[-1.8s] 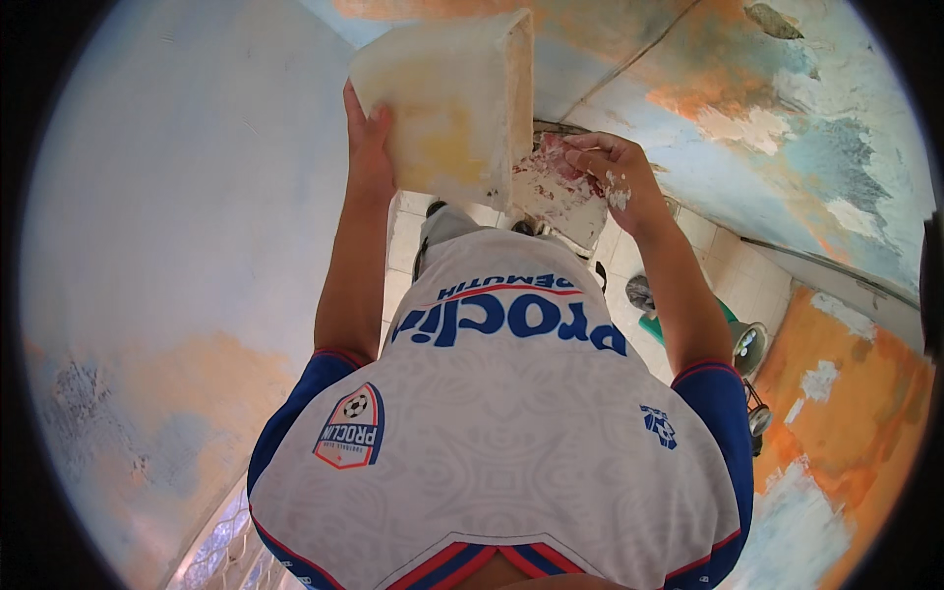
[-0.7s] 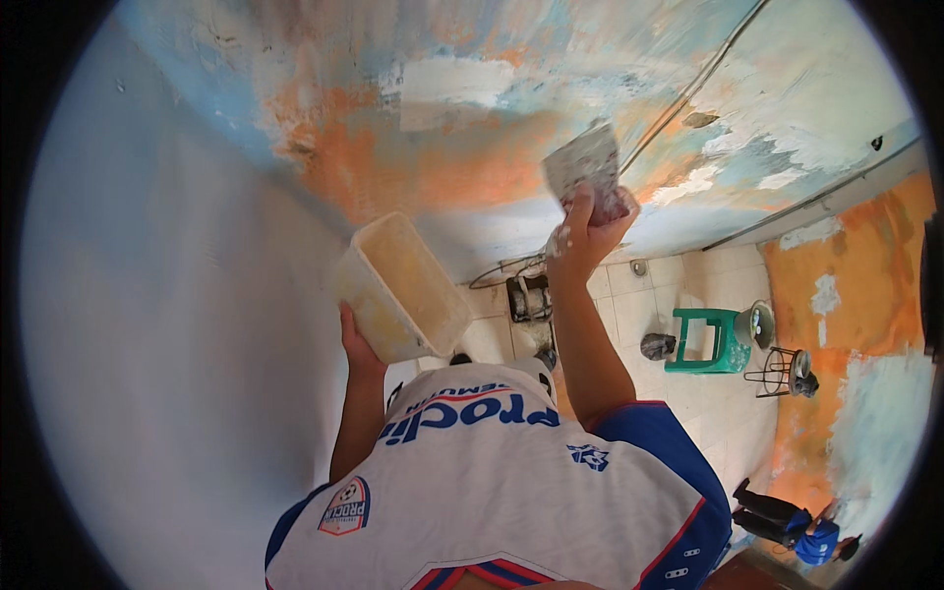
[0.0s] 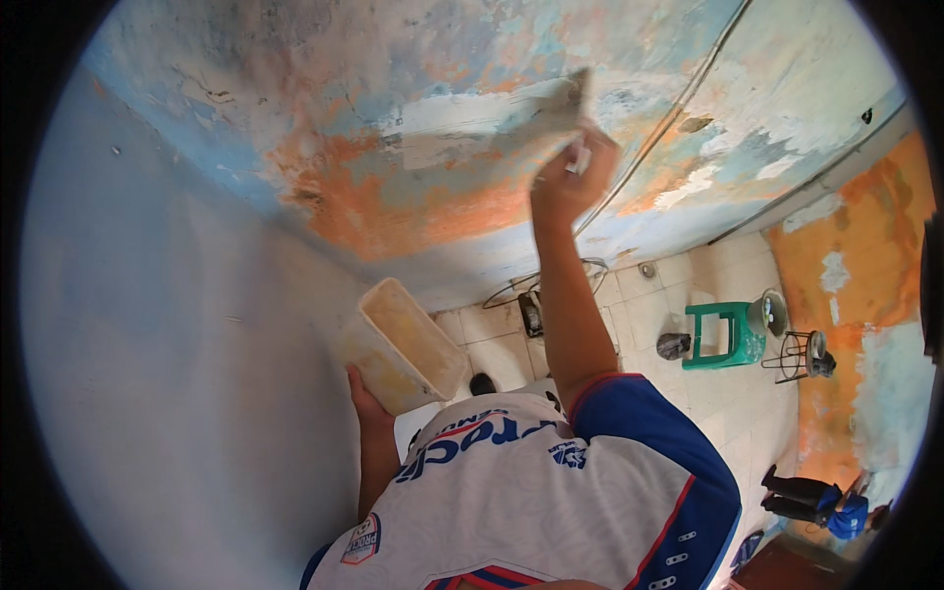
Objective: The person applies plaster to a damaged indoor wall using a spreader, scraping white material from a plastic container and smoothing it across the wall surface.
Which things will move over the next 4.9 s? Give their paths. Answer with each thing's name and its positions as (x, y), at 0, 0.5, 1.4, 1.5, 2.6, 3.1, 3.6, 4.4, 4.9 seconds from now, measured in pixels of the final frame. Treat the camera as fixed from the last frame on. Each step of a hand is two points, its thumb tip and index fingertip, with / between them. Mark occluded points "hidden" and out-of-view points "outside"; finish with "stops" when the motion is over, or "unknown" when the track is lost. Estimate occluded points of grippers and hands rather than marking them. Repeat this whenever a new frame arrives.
translucent white plastic container: (401, 347) (394, 349) (387, 369) (394, 366) (392, 376) (389, 371) (392, 371) (393, 357) (403, 364)
plaster-covered red spreader: (584, 112) (569, 108) (592, 114) (587, 105) (398, 160) (429, 146) (419, 180) (664, 127) (662, 125)
left hand: (347, 368)/(367, 345) (345, 372)/(364, 349) (338, 394)/(357, 367) (342, 392)/(362, 366) (342, 399)/(363, 374) (341, 395)/(362, 370) (349, 393)/(372, 369) (347, 380)/(367, 356) (355, 385)/(375, 361)
right hand: (544, 143)/(548, 135) (535, 140)/(539, 128) (563, 137)/(560, 139) (562, 128)/(560, 129) (432, 175)/(424, 152) (456, 152)/(452, 147) (445, 199)/(433, 189) (641, 148)/(642, 140) (649, 146)/(652, 134)

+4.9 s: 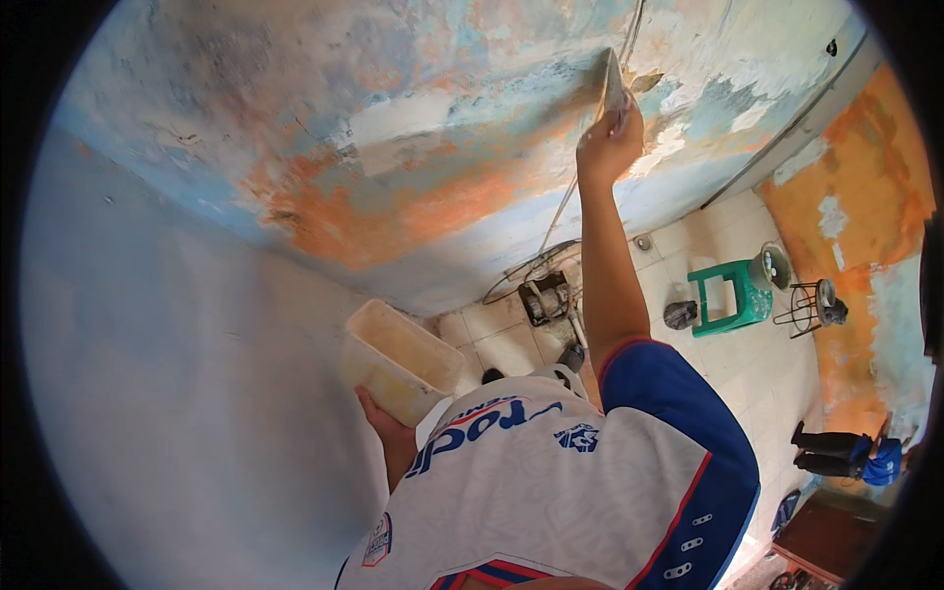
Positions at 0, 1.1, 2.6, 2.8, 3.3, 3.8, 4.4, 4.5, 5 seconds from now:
translucent white plastic container: (401, 363) (400, 366) (394, 361) (391, 358) (388, 354) (384, 364) (382, 361) (379, 363) (374, 361)
plaster-covered red spreader: (614, 88) (499, 139) (618, 81) (453, 151) (413, 160) (389, 166) (431, 166) (527, 120) (485, 138)
right hand: (603, 111)/(605, 100) (527, 155)/(527, 148) (602, 98)/(595, 104) (478, 159)/(472, 152) (453, 167)/(441, 156) (434, 175)/(424, 161) (449, 182)/(443, 175) (532, 136)/(534, 128) (507, 146)/(504, 137)

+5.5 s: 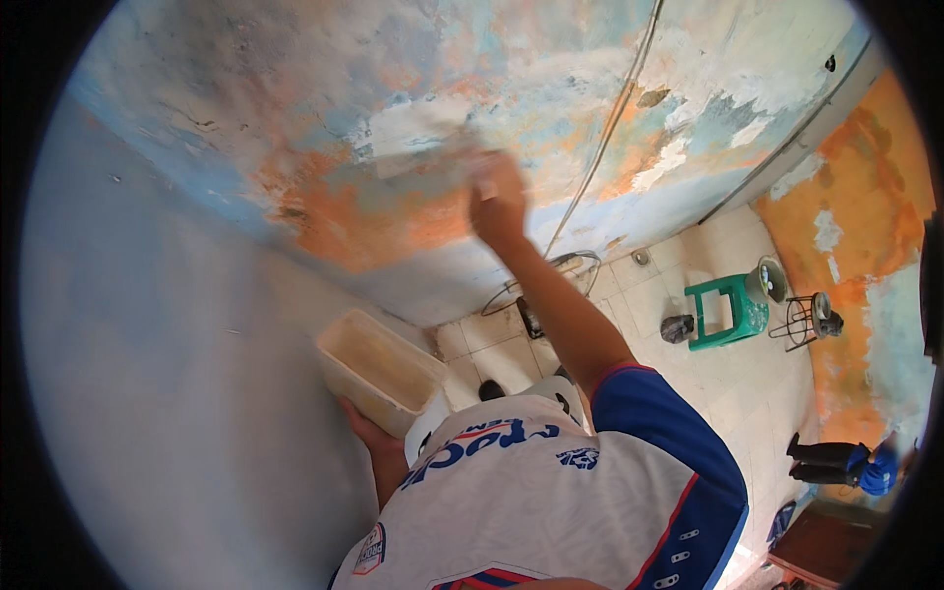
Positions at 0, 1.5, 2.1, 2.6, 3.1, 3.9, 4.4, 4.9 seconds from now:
translucent white plastic container: (379, 372) (390, 365) (389, 368) (389, 372) (389, 371) (392, 368) stops
plaster-covered red spreader: (472, 155) (480, 148) (598, 103) (592, 113) (606, 101) (446, 170) (410, 161) (412, 186)
right hand: (494, 162)/(488, 152) (501, 160)/(499, 151) (595, 132)/(591, 133) (588, 142)/(586, 141) (590, 130)/(591, 129) (481, 172)/(480, 165) (451, 161)/(447, 155) (428, 195)/(426, 196)

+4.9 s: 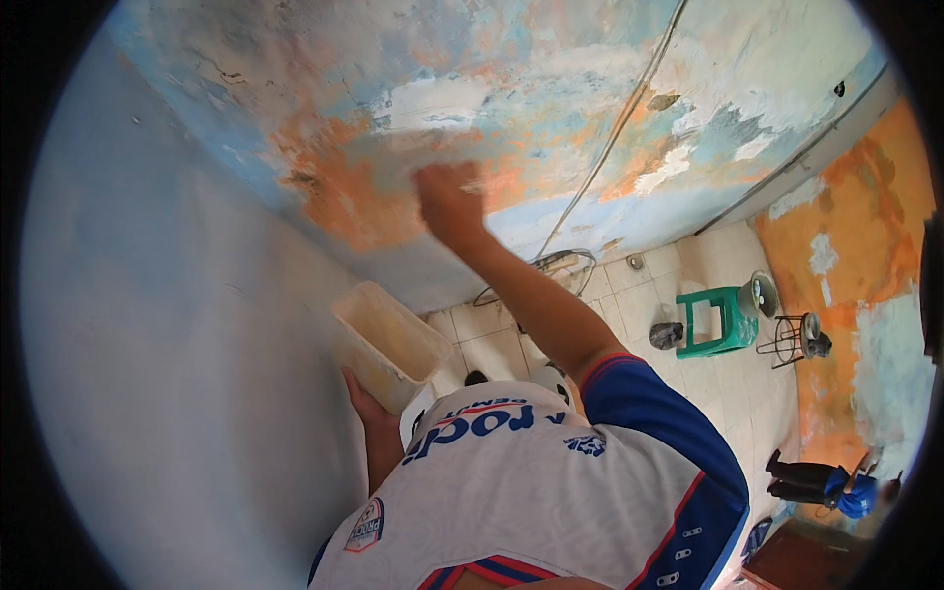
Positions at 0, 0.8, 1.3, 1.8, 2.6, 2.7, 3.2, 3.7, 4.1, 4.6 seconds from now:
translucent white plastic container: (389, 344) (435, 309) (537, 239) (580, 239) (564, 253) (574, 256) (573, 232) (569, 248) (553, 267) (502, 365)
plaster-covered red spreader: (422, 162) (525, 173) (688, 170) (661, 217) (663, 209) (674, 188) (677, 263) (674, 259) (675, 259) (625, 310)
left hand: (342, 370)/(363, 345) (392, 339)/(415, 306) (489, 272)/(511, 233) (539, 257)/(562, 229) (527, 283)/(547, 247) (532, 283)/(555, 245) (541, 262)/(554, 236) (537, 273)/(547, 250) (515, 292)/(529, 267) (462, 398)/(478, 369)
right hand: (437, 173)/(435, 173) (537, 167)/(529, 168) (695, 182)/(695, 174) (682, 220)/(685, 211) (680, 214)/(681, 210) (684, 195)/(684, 189) (694, 272)/(699, 259) (685, 265)/(692, 257) (676, 270)/(688, 264) (640, 324)/(638, 303)

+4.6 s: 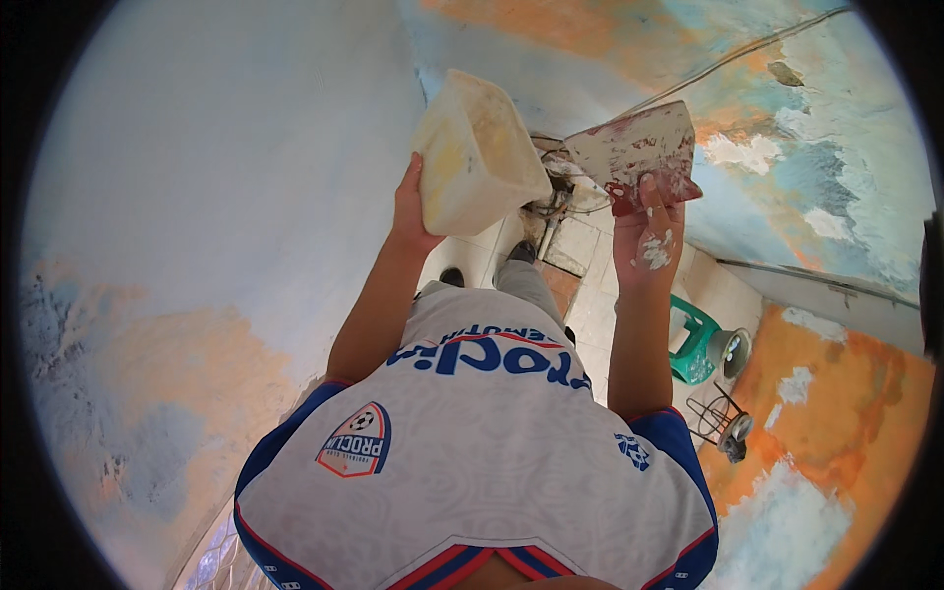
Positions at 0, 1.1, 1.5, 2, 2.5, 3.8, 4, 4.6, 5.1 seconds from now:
translucent white plastic container: (478, 153) (441, 225) (450, 231) (451, 230) (447, 233) (392, 188) (404, 162) (516, 121) (499, 138)
plaster-covered red spreader: (639, 156) (585, 174) (592, 207) (574, 223) (567, 219) (517, 285) (526, 268) (657, 187) (661, 134)
left hand: (416, 155)/(453, 143) (384, 191)/(421, 171) (384, 192)/(429, 188) (394, 198)/(433, 190) (390, 200)/(428, 192) (307, 204)/(342, 159) (319, 182)/(355, 141) (450, 117)/(472, 102) (450, 145)/(476, 132)
right hand: (645, 182)/(656, 164) (601, 160)/(591, 110) (604, 187)/(594, 138) (582, 203)/(574, 153) (574, 203)/(566, 156) (524, 261)/(516, 222) (534, 246)/(526, 214) (686, 178)/(664, 146) (679, 142)/(668, 120)

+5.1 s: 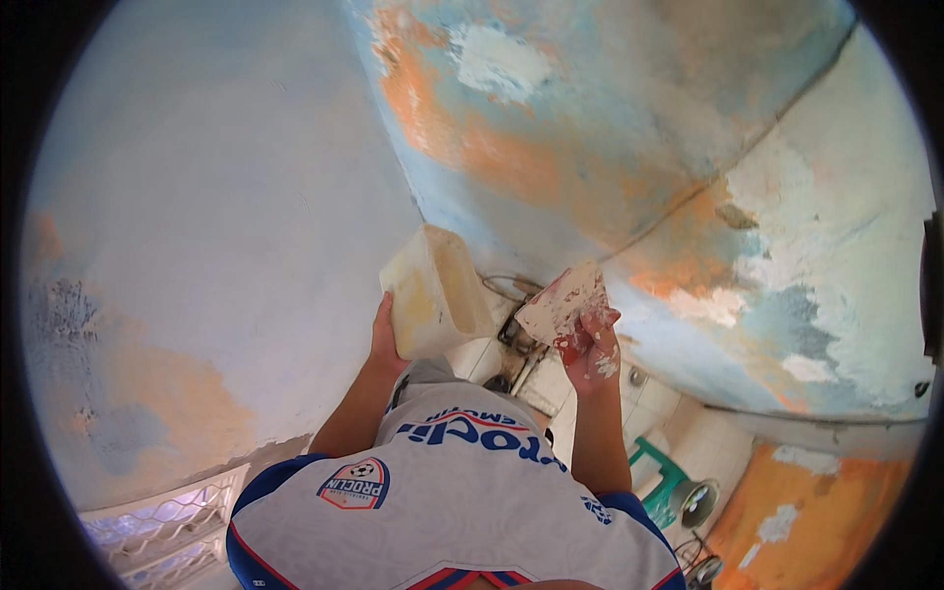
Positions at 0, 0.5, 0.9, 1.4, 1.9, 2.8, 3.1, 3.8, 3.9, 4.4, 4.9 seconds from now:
translucent white plastic container: (435, 292) (376, 250) (362, 224) (368, 215) (361, 216) (358, 224) (353, 225) (349, 224) (348, 230) (351, 232) (354, 236)
plaster-covered red spreader: (569, 307) (483, 174) (459, 54) outside outside outside outside (422, 15) outside outside outside
left hand: (389, 293)/(418, 283) (332, 259)/(361, 245) (321, 226)/(350, 218) (331, 213)/(359, 210) (325, 219)/(353, 210) (321, 224)/(349, 217) (318, 223)/(345, 216) (313, 225)/(339, 216) (313, 226)/(339, 217) (315, 231)/(341, 223) (318, 231)/(345, 226)
right hand: (585, 316)/(585, 290) (501, 175)/(503, 170) (456, 78)/(460, 52) outside (434, 16)/(426, 2) outside (384, 10)/(384, 0) (404, 42)/(402, 28) (388, 22)/(385, 5) outside outside

